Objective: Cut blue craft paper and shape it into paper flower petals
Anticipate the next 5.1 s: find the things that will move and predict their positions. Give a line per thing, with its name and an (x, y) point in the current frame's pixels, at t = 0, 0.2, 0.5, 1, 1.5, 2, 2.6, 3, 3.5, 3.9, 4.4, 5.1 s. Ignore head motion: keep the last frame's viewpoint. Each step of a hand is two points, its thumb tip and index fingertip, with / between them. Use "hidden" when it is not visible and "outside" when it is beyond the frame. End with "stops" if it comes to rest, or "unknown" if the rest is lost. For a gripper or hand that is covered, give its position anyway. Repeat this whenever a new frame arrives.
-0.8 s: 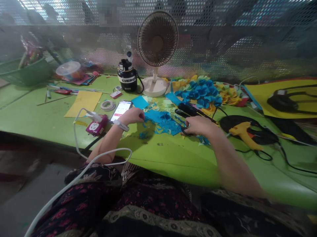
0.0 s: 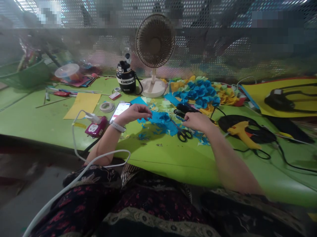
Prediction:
blue pen-like tool: hidden (185, 116) (190, 110) (191, 110) (173, 116) (180, 113) (178, 114) (175, 116) (182, 109) (184, 108) (189, 110) (182, 113)
thin blue paper strip: (151, 117) (153, 116) (154, 116) (159, 116) (165, 116) (166, 115) (164, 116) (164, 119) (168, 118) (167, 115) (163, 111) (160, 107)
left hand: (151, 117)/(150, 115) (152, 116)/(152, 114) (153, 115)/(153, 114) (158, 118)/(158, 117) (162, 121)/(164, 120) (162, 122)/(163, 121) (163, 120)/(162, 120) (163, 123)/(163, 121) (168, 123)/(168, 123) (166, 120)/(165, 122) (162, 113)/(161, 116) (160, 114)/(161, 111)
right hand: (185, 123)/(185, 121) (191, 114)/(187, 118) (194, 112)/(187, 110) (191, 107)/(191, 106) (169, 109)/(169, 116) (168, 113)/(173, 114) (167, 115)/(171, 118) (163, 119)/(167, 120) (169, 112)/(175, 114) (175, 107)/(176, 112) (178, 105)/(180, 108) (171, 110)/(172, 114)

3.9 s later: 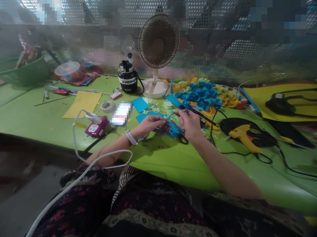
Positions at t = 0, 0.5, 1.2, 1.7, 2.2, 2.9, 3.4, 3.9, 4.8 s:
blue pen-like tool: (187, 110) (192, 112) (185, 115) (183, 116) (181, 116) (178, 118) (173, 117) (174, 120) (175, 120)
thin blue paper strip: (169, 117) (165, 112) (163, 109) (162, 109) (163, 109) (163, 110) (158, 106) (158, 108) (161, 107)
left hand: (168, 121)/(167, 123) (163, 115)/(163, 117) (162, 115)/(163, 113) (163, 114)/(162, 114) (163, 113)/(162, 113) (163, 114)/(162, 114) (160, 107)/(155, 113) (160, 108)/(154, 115) (161, 110)/(160, 110)
right hand: (178, 108)/(178, 114) (181, 107)/(183, 109) (173, 112)/(174, 116) (172, 113)/(174, 117) (171, 115)/(172, 117) (169, 120)/(169, 117) (166, 120)/(167, 114) (165, 121)/(165, 117) (166, 120)/(166, 121)

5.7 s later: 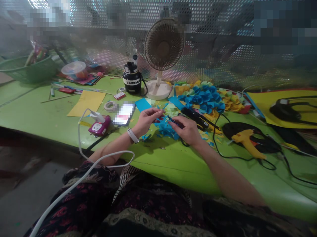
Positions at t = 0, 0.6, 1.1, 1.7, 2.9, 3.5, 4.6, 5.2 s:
blue pen-like tool: (178, 123) (178, 124) (179, 123) (179, 124) (184, 117) (186, 118) (188, 119) (179, 125)
thin blue paper strip: (164, 109) (164, 109) (164, 110) (164, 110) (170, 118) (172, 121) (172, 116) (169, 116)
left hand: (164, 112)/(161, 114) (164, 111)/(161, 114) (164, 113)/(164, 113) (164, 113)/(163, 114) (168, 116)/(165, 120) (171, 125)/(171, 126) (168, 119)/(167, 122) (167, 118)/(166, 119)
right hand: (169, 123)/(169, 121) (170, 122)/(170, 121) (171, 122)/(171, 122) (172, 123)/(171, 123) (176, 118)/(177, 120) (175, 116)/(180, 121) (186, 111)/(180, 118) (172, 121)/(173, 129)

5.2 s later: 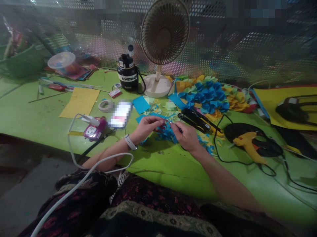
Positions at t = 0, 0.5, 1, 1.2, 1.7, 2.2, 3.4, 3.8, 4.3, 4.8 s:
right hand: (171, 125)/(172, 132) (171, 124)/(173, 133) (170, 126)/(173, 134) (170, 127)/(173, 135) (169, 127)/(175, 137) (167, 129)/(163, 125) (167, 129)/(165, 126) (170, 127)/(167, 126) (167, 128)/(166, 124) (170, 125)/(168, 127)

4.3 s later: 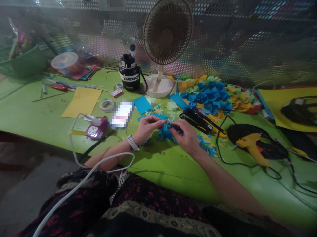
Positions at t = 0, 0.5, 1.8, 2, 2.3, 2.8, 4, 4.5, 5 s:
blue pen-like tool: (177, 129) (179, 128) (176, 129) (176, 129) (175, 130) (176, 129) (183, 123) (176, 131) (184, 122)
thin blue paper strip: (168, 121) (169, 122) (168, 122) (169, 122) (169, 122) (169, 122) (163, 119) (167, 136) (171, 125)
left hand: (167, 122)/(162, 123) (167, 122)/(165, 121) (167, 122)/(163, 122) (167, 122)/(163, 123) (167, 122)/(163, 123) (167, 122)/(164, 122) (162, 116)/(159, 118) (167, 129)/(163, 131) (170, 127)/(169, 128)
right hand: (169, 128)/(168, 125) (172, 126)/(169, 128) (169, 128)/(167, 127) (169, 129)/(166, 127) (167, 130)/(166, 127) (169, 129)/(167, 127) (176, 124)/(178, 124) (167, 135)/(169, 136) (175, 121)/(179, 125)

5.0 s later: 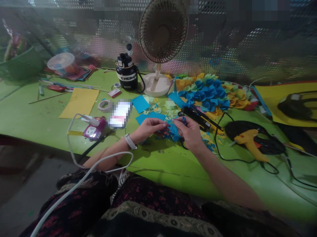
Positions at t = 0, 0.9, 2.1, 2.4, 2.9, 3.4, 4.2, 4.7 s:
blue pen-like tool: (182, 120) (184, 122) (178, 128) stops
thin blue paper strip: (169, 123) (170, 123) (169, 117) (169, 118) (169, 118) (169, 122) (169, 116) (168, 119)
right hand: (173, 120)/(177, 123) (174, 120)/(175, 123) (170, 123)/(173, 132) (170, 123)/(174, 133) (169, 125)/(172, 134) (168, 127)/(168, 134) (171, 123)/(172, 129) (169, 126)/(173, 134)

